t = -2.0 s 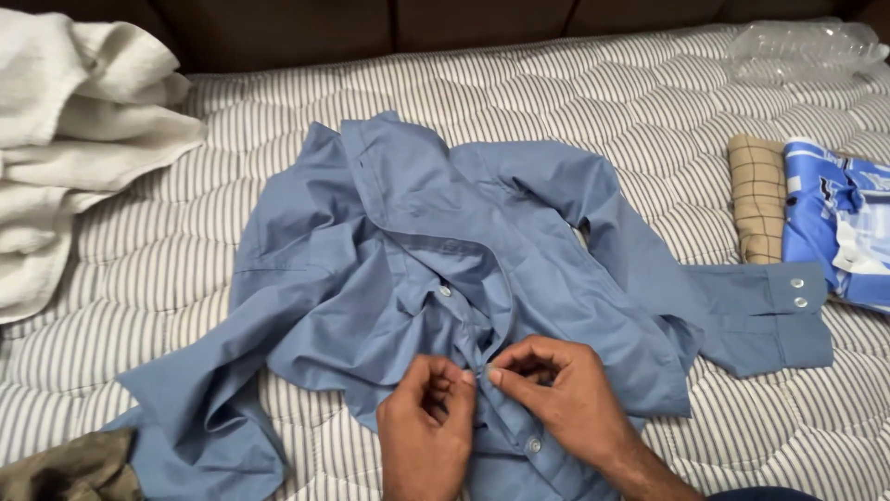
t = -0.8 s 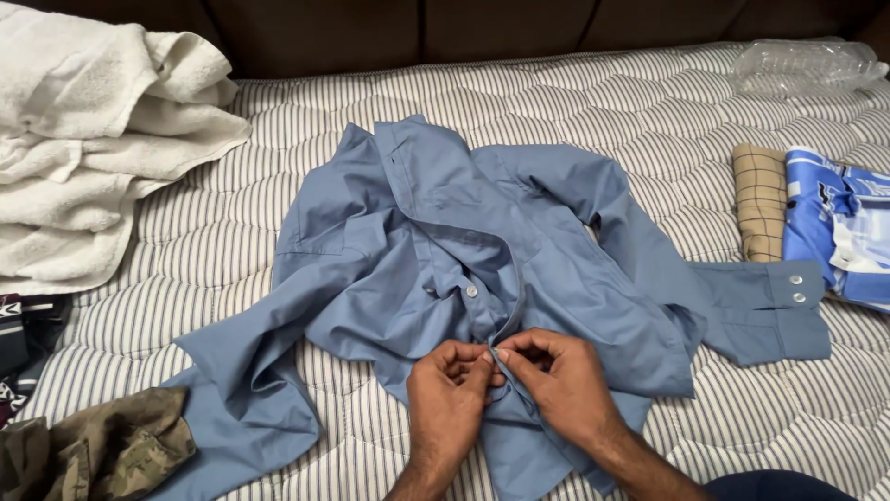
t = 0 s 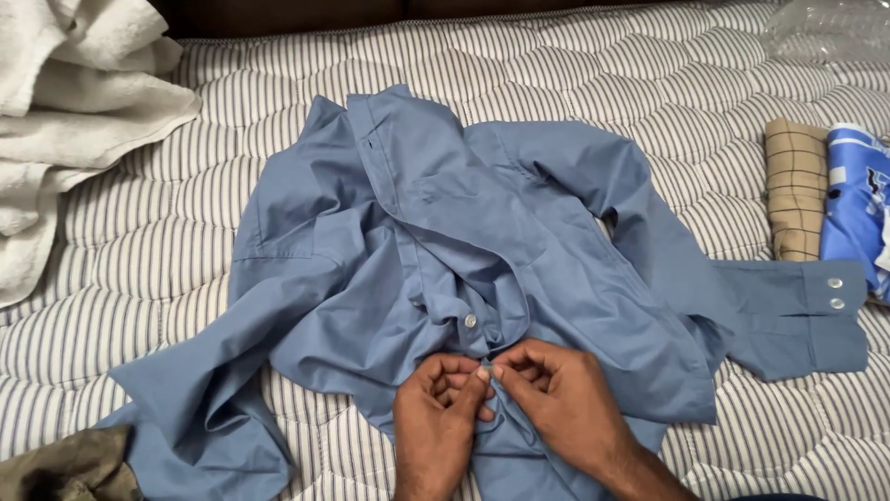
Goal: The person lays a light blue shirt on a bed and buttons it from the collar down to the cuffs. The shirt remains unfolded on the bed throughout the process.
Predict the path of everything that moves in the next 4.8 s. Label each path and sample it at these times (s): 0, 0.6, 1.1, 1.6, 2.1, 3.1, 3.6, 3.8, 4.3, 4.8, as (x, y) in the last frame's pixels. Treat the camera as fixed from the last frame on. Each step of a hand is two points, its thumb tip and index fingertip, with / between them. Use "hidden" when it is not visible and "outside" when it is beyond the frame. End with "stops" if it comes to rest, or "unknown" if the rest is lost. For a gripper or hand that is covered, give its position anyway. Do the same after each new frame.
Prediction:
light blue button-up shirt: (473, 289) (472, 292) (476, 311) (480, 310) (470, 299) (482, 310) (480, 310) (480, 306) (473, 299) (473, 300)
left hand: (485, 371)/(482, 371) (488, 367)/(485, 379) (434, 339)/(442, 345) (526, 409)/(494, 397) (487, 392)/(475, 399) (504, 404)/(489, 398) (506, 403)/(486, 405) (510, 400)/(489, 390) (491, 395)/(477, 397) (497, 399)/(485, 405)
right hand: (500, 372)/(495, 370) (502, 360)/(503, 363) (510, 396)/(514, 382) (525, 386)/(503, 365) (502, 380)/(507, 363) (520, 392)/(510, 388) (518, 397)/(515, 383) (514, 397)/(509, 380) (511, 389)/(506, 376) (514, 393)/(514, 389)

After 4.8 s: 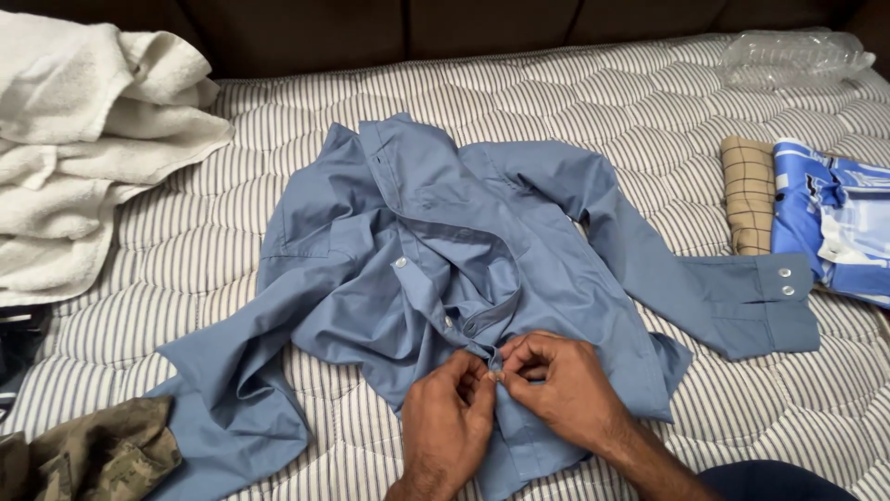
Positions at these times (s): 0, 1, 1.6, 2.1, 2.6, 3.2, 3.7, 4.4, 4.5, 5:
light blue button-up shirt: (469, 292) (468, 294) (470, 295) (473, 297) (473, 299) (467, 294) (491, 290) (556, 282) (555, 283) (590, 208)
left hand: (491, 376)/(481, 383) (492, 372)/(486, 377) (498, 386)/(500, 375) (507, 391)/(485, 361) (502, 393)/(487, 363) (429, 350)/(426, 326) (534, 380)/(535, 356) (424, 313)/(389, 310) (417, 279)/(367, 271) (377, 140)/(388, 143)
right hand: (508, 375)/(508, 372) (507, 366)/(506, 366) (507, 360)/(499, 373) (509, 373)/(506, 378) (498, 377)/(500, 385) (636, 271)/(633, 271) unknown

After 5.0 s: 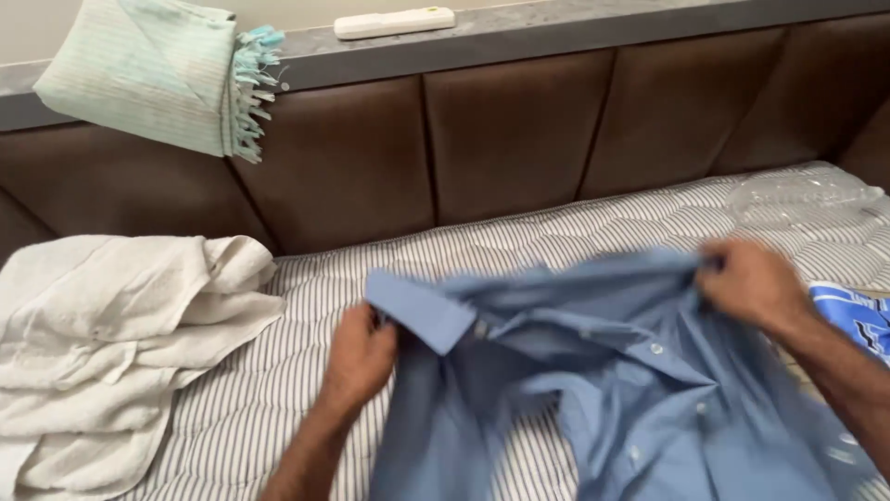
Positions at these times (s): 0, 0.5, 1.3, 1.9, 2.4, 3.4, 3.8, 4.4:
light blue button-up shirt: (612, 376) (558, 298) (567, 353) (562, 355) (547, 362) (498, 442) (488, 462) (518, 457)
left hand: (405, 330)/(415, 328) (347, 480)/(307, 419) (321, 476)/(303, 466) (283, 497)/(300, 474) (358, 487)/(355, 479) outside (233, 499)/(209, 474) (298, 453)/(293, 454)
right hand: (700, 287)/(695, 268) (588, 414)/(592, 370) (631, 455)/(658, 443) (648, 430)/(648, 407) (576, 481)/(592, 414) (670, 447)/(673, 433) (663, 448)/(681, 418) (748, 420)/(749, 420)

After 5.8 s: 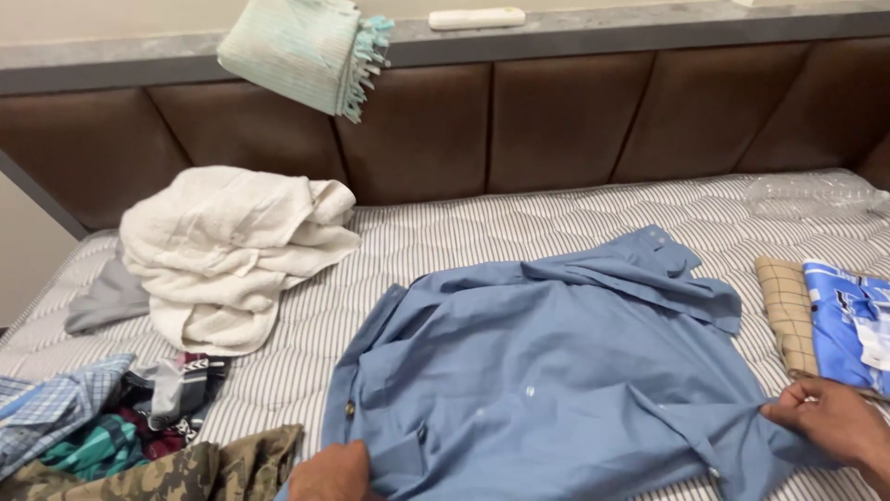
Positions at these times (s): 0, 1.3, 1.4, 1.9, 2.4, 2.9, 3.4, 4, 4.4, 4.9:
light blue button-up shirt: (549, 383) (519, 361) (509, 360) (539, 382) (562, 409) (566, 406) (533, 409) (536, 404) (512, 388) (519, 365)
left hand: (366, 474)/(354, 455) (453, 440)/(444, 429) (439, 415)/(435, 391) (425, 437)/(430, 411) (491, 474)/(489, 453) (450, 401)/(454, 361) (355, 419)/(363, 368) (342, 445)/(349, 402) (305, 404)/(316, 369) (283, 389)/(296, 354)
right hand: (774, 400)/(791, 398) (453, 282)/(452, 269) (450, 271)/(450, 262) (511, 440)/(495, 412) (561, 466)/(542, 432) (632, 428)/(608, 389) (689, 447)/(676, 398) (743, 332)/(732, 321) (652, 365)/(632, 337) (741, 310)/(738, 305)

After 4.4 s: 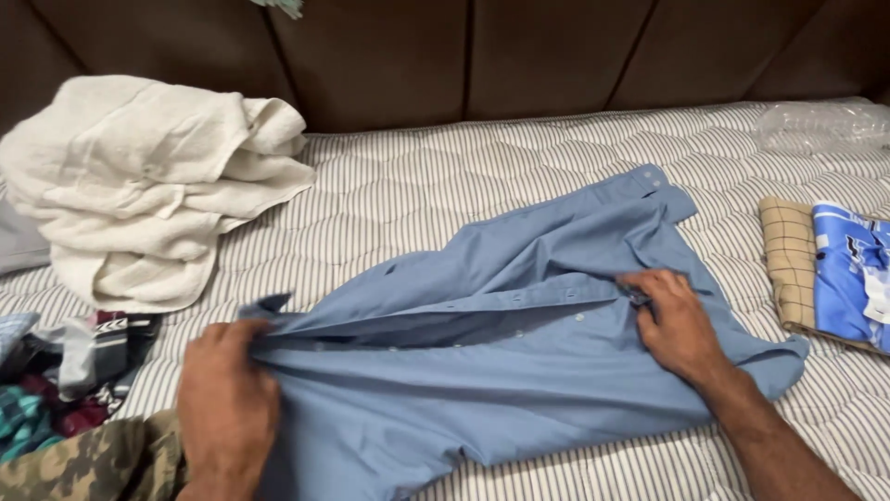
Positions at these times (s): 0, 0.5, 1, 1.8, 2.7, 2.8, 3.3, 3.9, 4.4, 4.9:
light blue button-up shirt: (494, 341) (503, 320) (551, 361) (530, 363) (528, 371) (531, 377) (555, 376) (548, 372) (542, 373) (551, 375)
left hand: (253, 368)/(265, 327) (221, 355)/(235, 314) (370, 415)/(378, 375) (387, 405)/(391, 364) (423, 387)/(417, 384) (436, 388)/(427, 384) (469, 445)/(464, 447) (450, 420)/(449, 412) (444, 411)/(445, 404) (452, 408)/(451, 400)
right hand: (644, 311)/(625, 281) (752, 254)/(748, 248) (779, 322)/(765, 292) (470, 427)/(466, 402) (460, 412)/(456, 400) (472, 421)/(463, 405) (502, 499)/(490, 481) (472, 449)/(467, 436) (469, 455)/(468, 439) (463, 452)/(465, 437)

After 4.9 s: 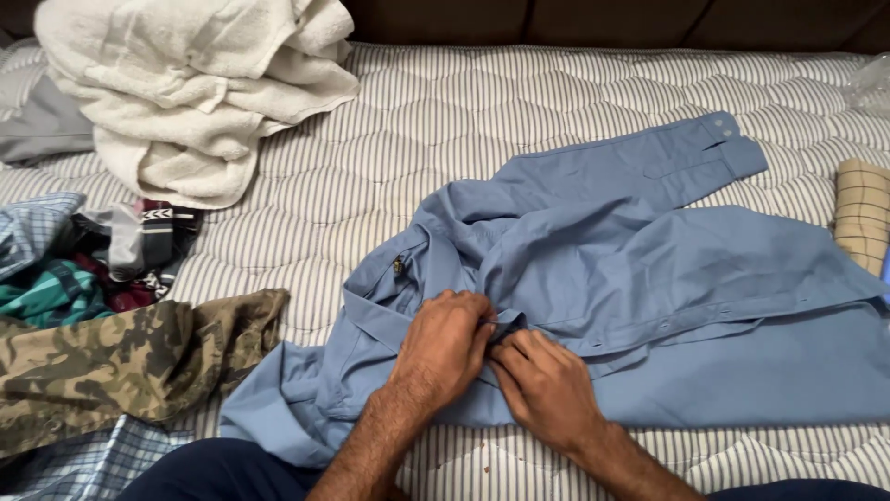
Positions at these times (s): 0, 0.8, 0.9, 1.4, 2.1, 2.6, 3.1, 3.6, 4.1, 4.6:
left hand: (489, 326)/(488, 319) (495, 336)/(490, 342) (494, 334)/(490, 341) (498, 360)/(491, 349) (492, 339)/(496, 324) (490, 330)/(490, 327) (487, 327)/(486, 325) (486, 333)/(490, 323) (493, 338)/(498, 328) (497, 338)/(498, 329)
right hand: (493, 368)/(496, 355) (507, 360)/(508, 349) (507, 359)/(511, 350) (510, 358)/(515, 349) (507, 347)/(506, 326) (504, 337)/(504, 325) (504, 334)/(501, 324) (508, 341)/(507, 327) (522, 339)/(522, 329) (513, 345)/(514, 333)

